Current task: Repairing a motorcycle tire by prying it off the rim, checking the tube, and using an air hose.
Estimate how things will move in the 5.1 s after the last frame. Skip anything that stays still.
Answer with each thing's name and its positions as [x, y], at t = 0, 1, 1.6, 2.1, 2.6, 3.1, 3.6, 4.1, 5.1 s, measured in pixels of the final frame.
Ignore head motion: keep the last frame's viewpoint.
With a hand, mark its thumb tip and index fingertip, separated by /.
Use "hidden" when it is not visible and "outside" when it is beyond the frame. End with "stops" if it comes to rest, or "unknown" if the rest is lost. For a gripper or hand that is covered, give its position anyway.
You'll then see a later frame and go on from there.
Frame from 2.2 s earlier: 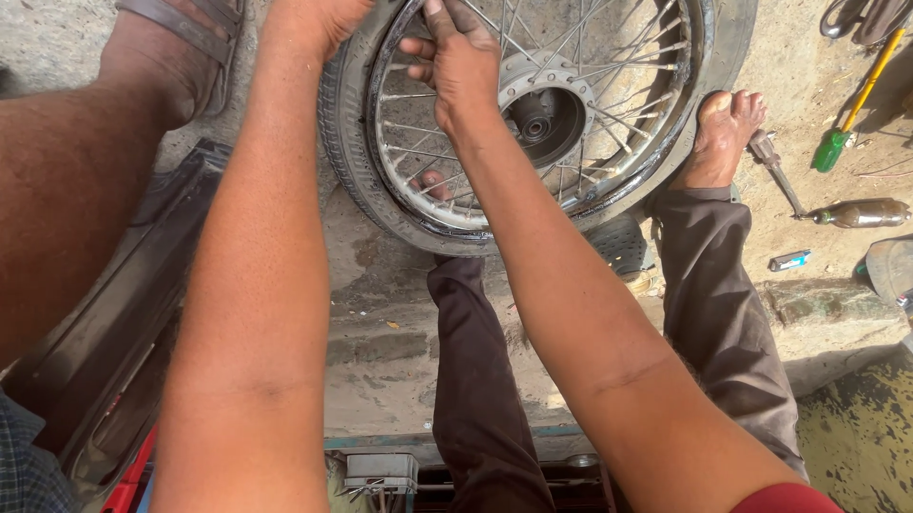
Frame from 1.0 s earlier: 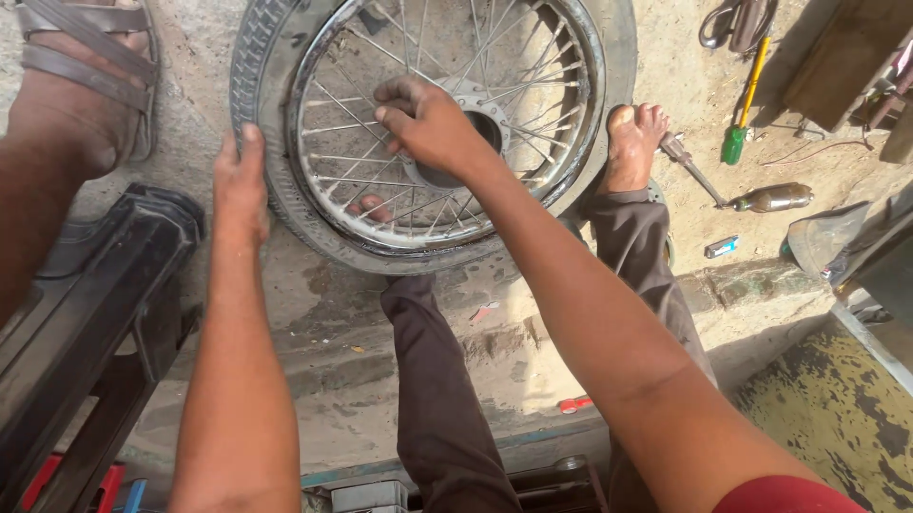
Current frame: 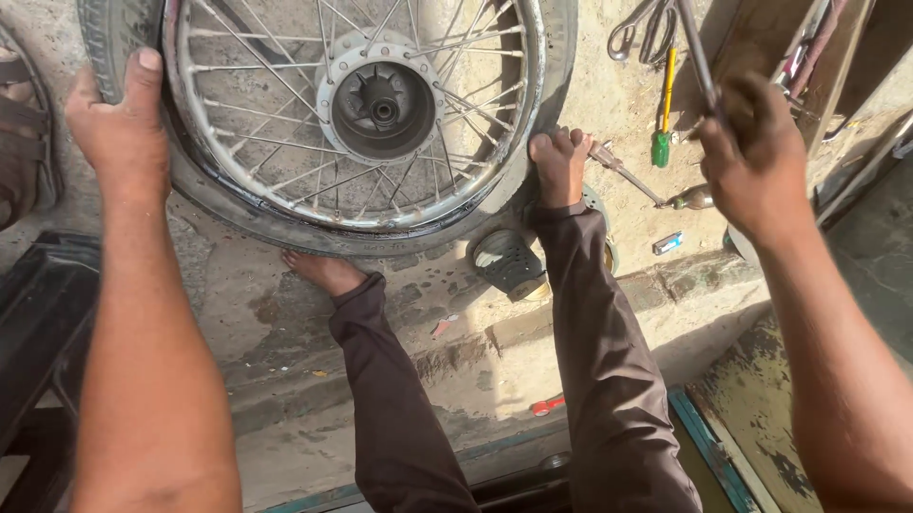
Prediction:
spoked motorcycle wheel with tire: [357, 78] [377, 95] [374, 104] [375, 109] [374, 96] [388, 96] [388, 89] [393, 101] [386, 85]
metal tire lever with brown handle: [705, 71] [408, 180] [303, 326] [348, 271] [441, 207] [435, 192] [377, 323] [386, 274] [445, 161]
left hand: [152, 57]/[136, 46] [175, 109]/[145, 98] [186, 112]/[161, 99] [190, 131]/[154, 120] [205, 165]/[195, 165] [216, 161]/[205, 162] [220, 155]/[195, 160] [216, 164]/[193, 162] [251, 155]/[156, 144]
right hand: [705, 124]/[733, 82] [456, 169]/[445, 174] [301, 392]/[310, 366] [363, 340]/[369, 330] [482, 201]/[487, 194] [449, 181]/[463, 201] [393, 373]/[399, 353] [414, 316]/[419, 307] [490, 164]/[505, 135]

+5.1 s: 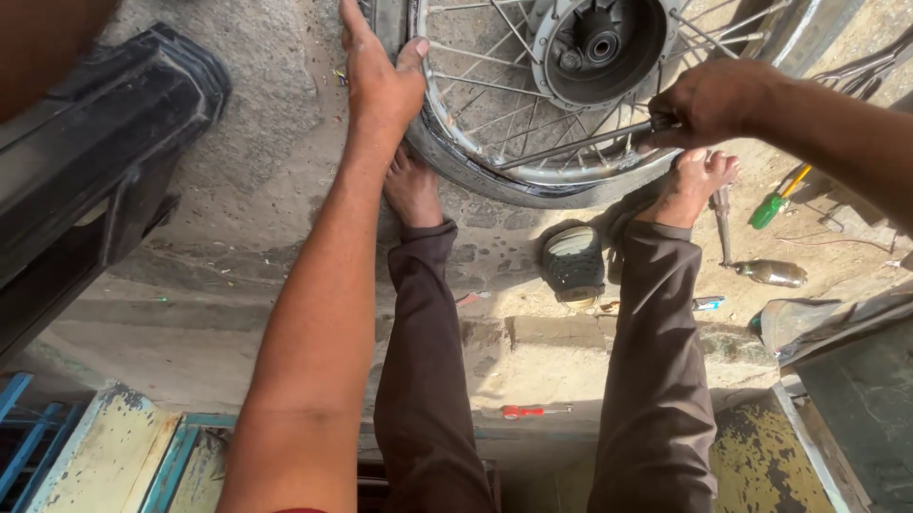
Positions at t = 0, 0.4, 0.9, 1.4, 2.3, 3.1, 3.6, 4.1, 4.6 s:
spoked motorcycle wheel with tire: [599, 36] [598, 29] [602, 26] [587, 75] [590, 43] [593, 15] [575, 23] [574, 39] [584, 26]
metal tire lever with brown handle: [592, 140] [550, 241] [512, 259] [524, 220] [543, 360] [557, 120] outside [589, 353] [608, 288]
left hand: [419, 48]/outside [423, 45]/outside [430, 49]/outside [424, 50]/[379, 12] [429, 143]/[375, 119] [452, 133]/[362, 100] [450, 129]/[356, 101] [448, 127]/[352, 96] [469, 155]/[383, 133]
right hand: [647, 160]/[664, 138] [560, 278]/[575, 299] [512, 312]/[523, 326] [537, 255]/[546, 254] [570, 419]/[569, 381] [640, 276]/[634, 225] outside [620, 412]/[616, 375] [652, 404]/[644, 351]

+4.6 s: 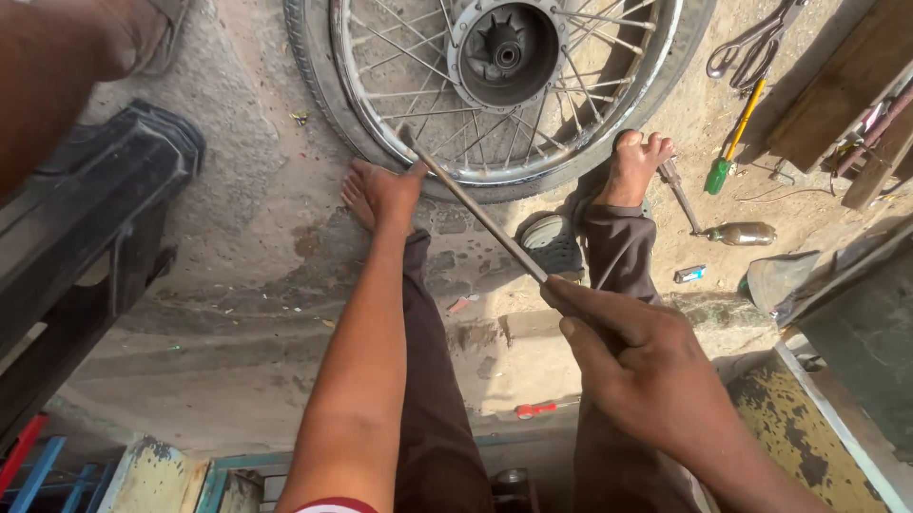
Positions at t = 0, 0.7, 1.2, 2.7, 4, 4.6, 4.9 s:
spoked motorcycle wheel with tire: [502, 43] [499, 37] [503, 58] [508, 55] [505, 63] [481, 50] [498, 18]
metal tire lever with brown handle: [499, 234] [817, 29] [722, 82] stops
left hand: [427, 166]/[349, 160] [336, 33]/[294, 5] [358, 86]/[287, 62] [362, 75]/[285, 24] [433, 202]/[430, 195] [437, 209]/[433, 202] [399, 209]/[400, 203]
right hand: [558, 323]/[548, 284] [792, 65]/[821, 27] [491, 170]/[471, 141] [473, 167]/[466, 146] [475, 165]/[469, 154] [458, 183]/[471, 161] [597, 195]/[594, 194]

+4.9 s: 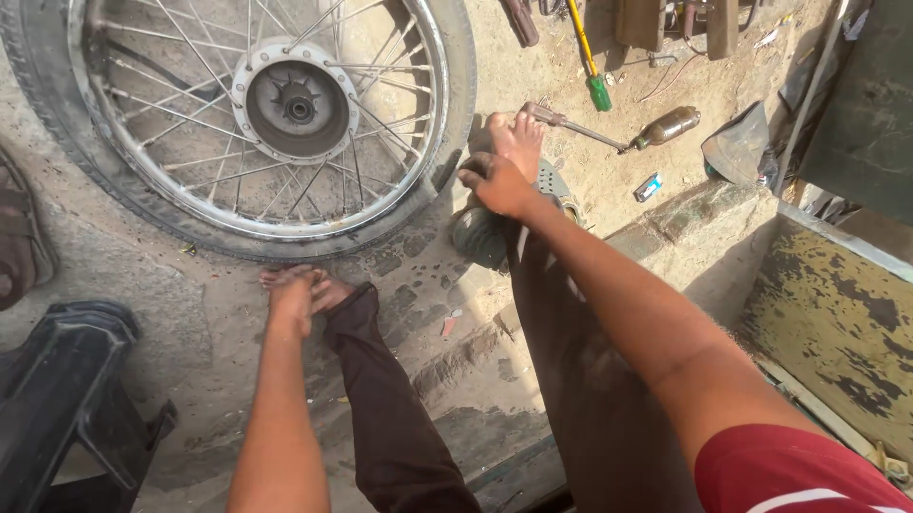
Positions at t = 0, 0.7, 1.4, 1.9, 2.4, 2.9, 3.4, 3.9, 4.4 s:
left hand: [314, 271]/[315, 265] [470, 259]/[466, 250] [450, 405]/[438, 382] outside outside outside outside outside outside
right hand: [461, 171]/[463, 170] [562, 62]/[557, 64] [793, 145]/[770, 145] [856, 242]/[820, 237] outside outside outside outside outside

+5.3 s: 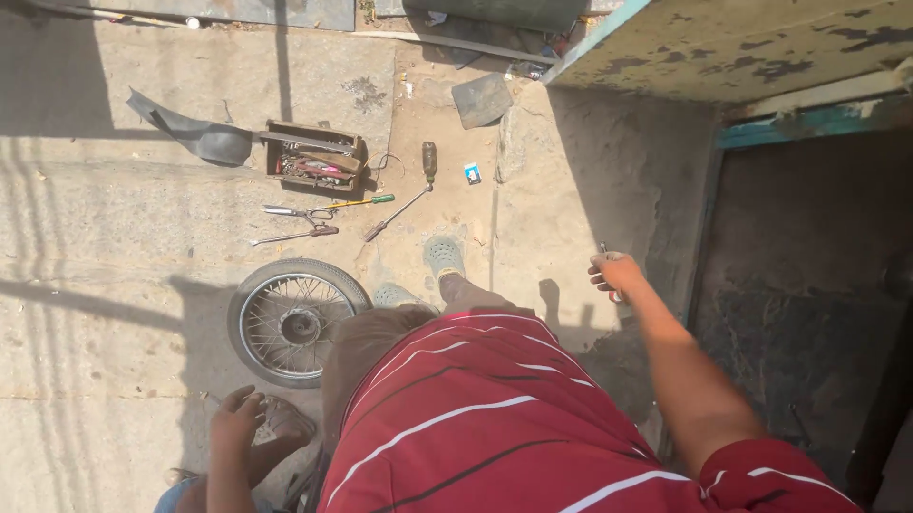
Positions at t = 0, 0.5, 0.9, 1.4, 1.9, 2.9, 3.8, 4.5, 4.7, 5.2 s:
small green-handled valve tool: outside outside outside outside outside [305, 339] [340, 328] [326, 319] [329, 316] [332, 322]
left hand: [259, 398]/[256, 388] [274, 418]/[276, 410] [227, 348]/[224, 347] [319, 230]/[316, 230] [331, 241]/[328, 241] [330, 349]/[327, 348] [349, 329]/[347, 328] stops
right hand: [592, 259]/[589, 261] [458, 123]/[462, 122] outside outside outside [307, 344]/[307, 344] [343, 322]/[344, 329] [328, 321]/[325, 320] [332, 321]/[329, 316] [331, 328]/[329, 319]

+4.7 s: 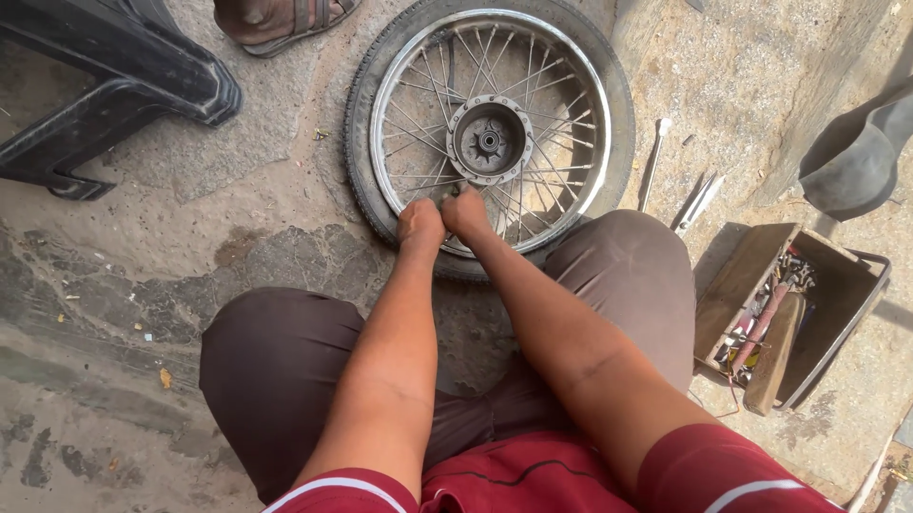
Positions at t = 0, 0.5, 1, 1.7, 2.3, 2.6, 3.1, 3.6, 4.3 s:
left hand: [428, 210]/[428, 213] [430, 220]/[427, 221] [434, 215]/[431, 218] [442, 224]/[433, 221] [438, 221]/[434, 222] [433, 215]/[429, 215] [439, 220]/[438, 220] stops
right hand: [446, 194]/[454, 187] [435, 189]/[450, 186] [440, 188]/[450, 185] [441, 195]/[458, 194] [444, 197]/[465, 196] [441, 196]/[462, 195] [448, 192]/[467, 195] [450, 196]/[468, 201] [458, 196]/[470, 206]

